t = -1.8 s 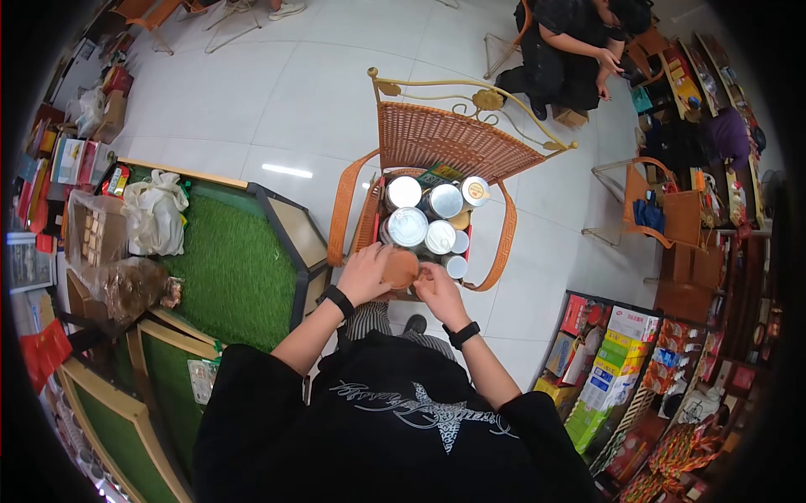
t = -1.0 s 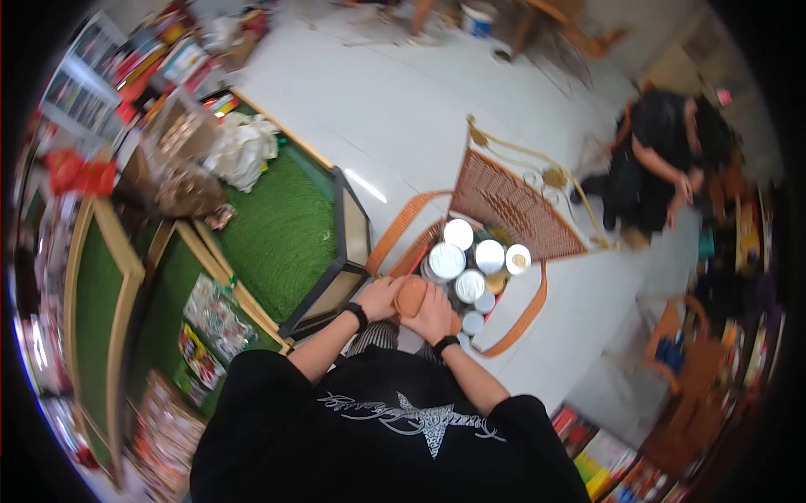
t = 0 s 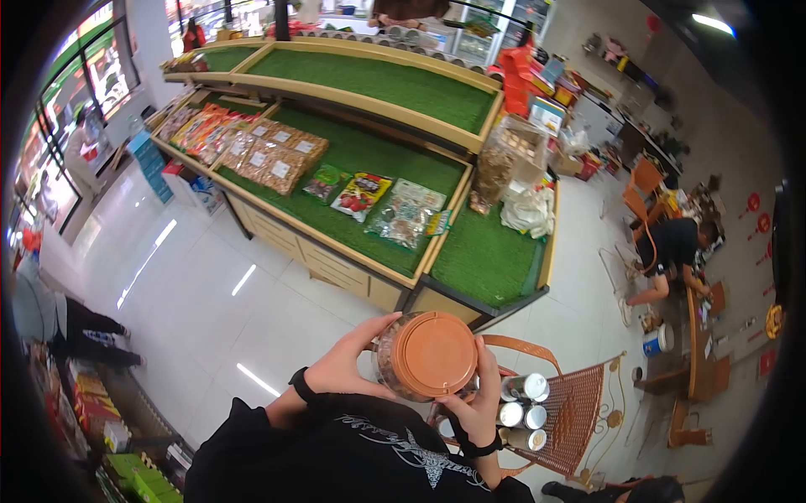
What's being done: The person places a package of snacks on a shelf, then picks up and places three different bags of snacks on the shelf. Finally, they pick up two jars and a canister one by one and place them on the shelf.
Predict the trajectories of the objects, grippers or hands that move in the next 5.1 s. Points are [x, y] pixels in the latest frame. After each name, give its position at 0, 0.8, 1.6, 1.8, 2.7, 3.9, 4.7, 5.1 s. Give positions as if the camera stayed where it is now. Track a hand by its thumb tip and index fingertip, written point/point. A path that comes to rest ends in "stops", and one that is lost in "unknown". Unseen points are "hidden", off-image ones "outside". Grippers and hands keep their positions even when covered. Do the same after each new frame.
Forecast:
orange-lidded jar of light brown snacks: [428, 357] [156, 310] [145, 201] [153, 184] [159, 130] [216, 91] [244, 51] [250, 62]
left hand: [394, 398]/[397, 314] [154, 355]/[139, 301] [144, 233]/[127, 214] [153, 212]/[135, 199] [150, 150]/[148, 137] [201, 103]/[213, 93] [235, 64]/[238, 49] [241, 74]/[244, 62]
right hand: [430, 402]/[477, 341] [180, 354]/[191, 290] [164, 222]/[173, 181] [171, 199]/[182, 166] [164, 141]/[182, 124] [211, 104]/[227, 94] [243, 60]/[257, 52] [247, 71]/[262, 63]

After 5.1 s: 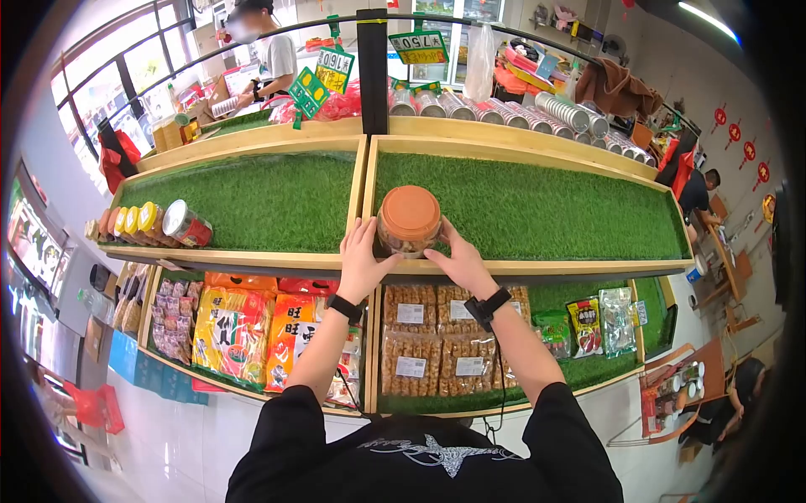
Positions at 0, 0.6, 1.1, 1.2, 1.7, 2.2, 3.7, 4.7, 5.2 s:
left hand: [398, 257]/[373, 218] [385, 342]/[358, 291] [478, 391]/[482, 368] [501, 400]/[508, 377] [616, 460]/[626, 443] [645, 483]/[653, 472] [717, 396]/[720, 388] [693, 398]/[688, 399] [692, 385]/[688, 386]
right hand: [428, 250]/[443, 216] [530, 336]/[534, 318] [614, 397]/[615, 388] [627, 417]/[630, 409] [654, 502]/[657, 498] outside [709, 432]/[709, 429] [697, 436]/[696, 439] [696, 425]/[694, 427]

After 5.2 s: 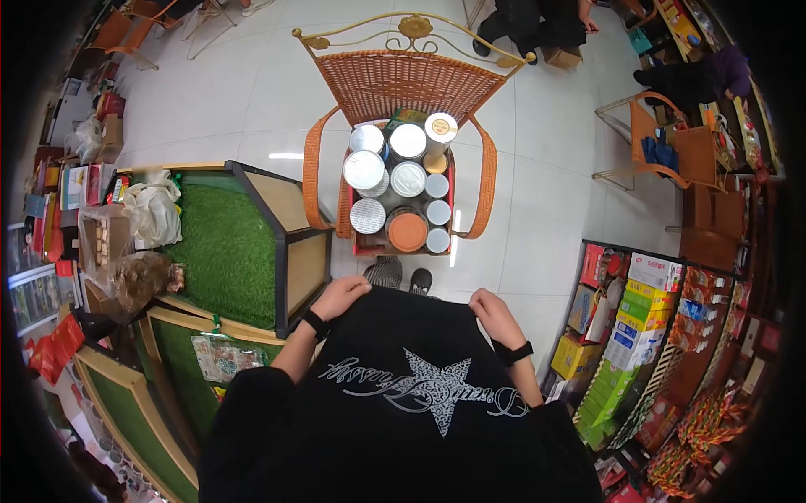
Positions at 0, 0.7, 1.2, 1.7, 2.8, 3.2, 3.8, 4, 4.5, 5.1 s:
orange-lidded jar of dark snacks: [407, 230] [401, 234] [401, 243] [383, 294] outside outside outside outside outside outside
left hand: [364, 282]/[363, 284] [396, 238]/[400, 222] [385, 268]/[384, 231] [416, 332]/[335, 295] outside outside outside outside outside outside
right hand: [473, 304]/[475, 304] [403, 254]/[408, 208] [412, 256]/[406, 213] [415, 341]/[351, 278] outside outside outside outside outside outside

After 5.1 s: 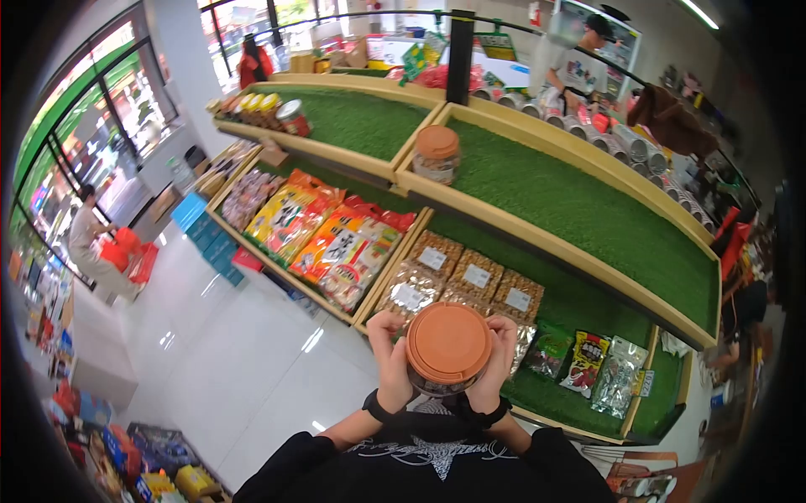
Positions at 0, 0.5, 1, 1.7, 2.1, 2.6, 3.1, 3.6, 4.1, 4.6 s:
orange-lidded jar of dark snacks: [446, 348] [487, 294] [476, 259] [493, 151] [486, 169] stops
left hand: [403, 338]/[399, 319] [457, 282]/[453, 257] [451, 232]/[460, 225] [461, 134]/[475, 132] [451, 163]/[463, 160] [429, 222]/[439, 212] [421, 302]/[434, 303] [500, 423]/[513, 419] outside [635, 493]/[643, 487]
right hand: [490, 331]/[488, 323] [526, 284]/[525, 278] [515, 264]/[509, 259] [474, 169]/[518, 147] [470, 186]/[505, 166] [471, 227]/[498, 211] [467, 362]/[478, 358] [502, 502]/[511, 500] outside outside

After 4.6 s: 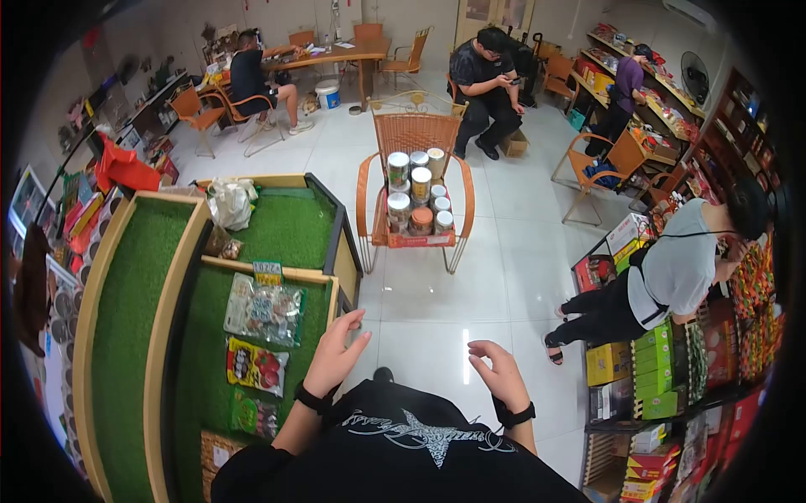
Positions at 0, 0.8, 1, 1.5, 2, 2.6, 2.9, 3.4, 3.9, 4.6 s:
silver-topped canister with green label: [398, 170] [398, 170] [398, 170] [398, 170] [398, 170] [398, 170] [398, 170] [401, 143] [408, 139] [481, 250]
left hand: [367, 337]/[360, 314] [356, 237]/[350, 225] [379, 195]/[371, 186] [399, 172]/[392, 167] [385, 178]/[380, 179] [391, 182]/[388, 169] [391, 182]/[387, 169] [414, 156]/[388, 157] [404, 151]/[390, 155] [497, 278]/[480, 290]
right hand: [471, 360]/[473, 349] [434, 249]/[434, 243] [449, 204]/[448, 199] [453, 179]/[452, 178] [412, 168]/[416, 162] [399, 170]/[402, 155] [399, 169]/[401, 156] [417, 133]/[403, 119] [415, 119]/[405, 126] [455, 242]/[452, 245]

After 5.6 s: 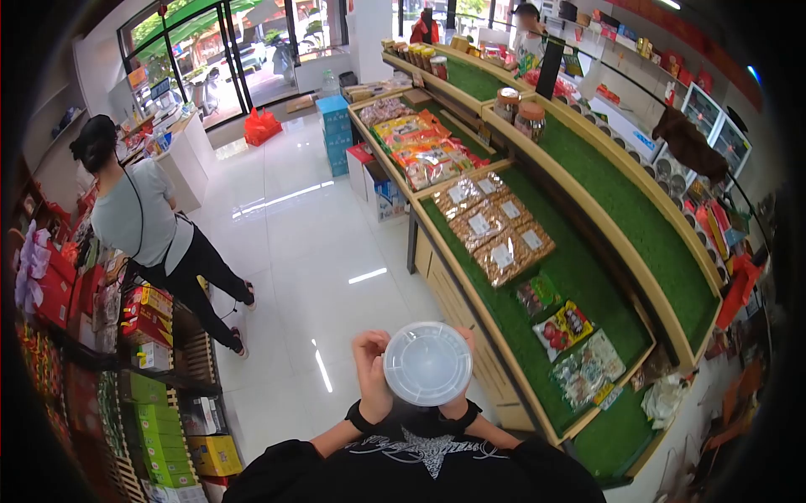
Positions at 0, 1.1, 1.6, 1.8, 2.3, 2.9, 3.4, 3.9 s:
silver-topped canister with green label: [427, 365] [546, 232] [536, 172] [537, 157] [552, 136] stops
left hand: [380, 354]/[384, 342] [517, 214]/[521, 213] [524, 156]/[530, 161] [527, 142]/[533, 149] [535, 127]/[542, 125] [532, 144]/[533, 133] [541, 148]/[544, 145] [547, 191]/[547, 189]
right hand: [450, 346]/[445, 341] [560, 242]/[556, 238] [551, 188]/[548, 184] [551, 163]/[552, 165] [540, 143]/[565, 139] [540, 153]/[557, 146] [552, 209]/[562, 207] [555, 331]/[561, 335]

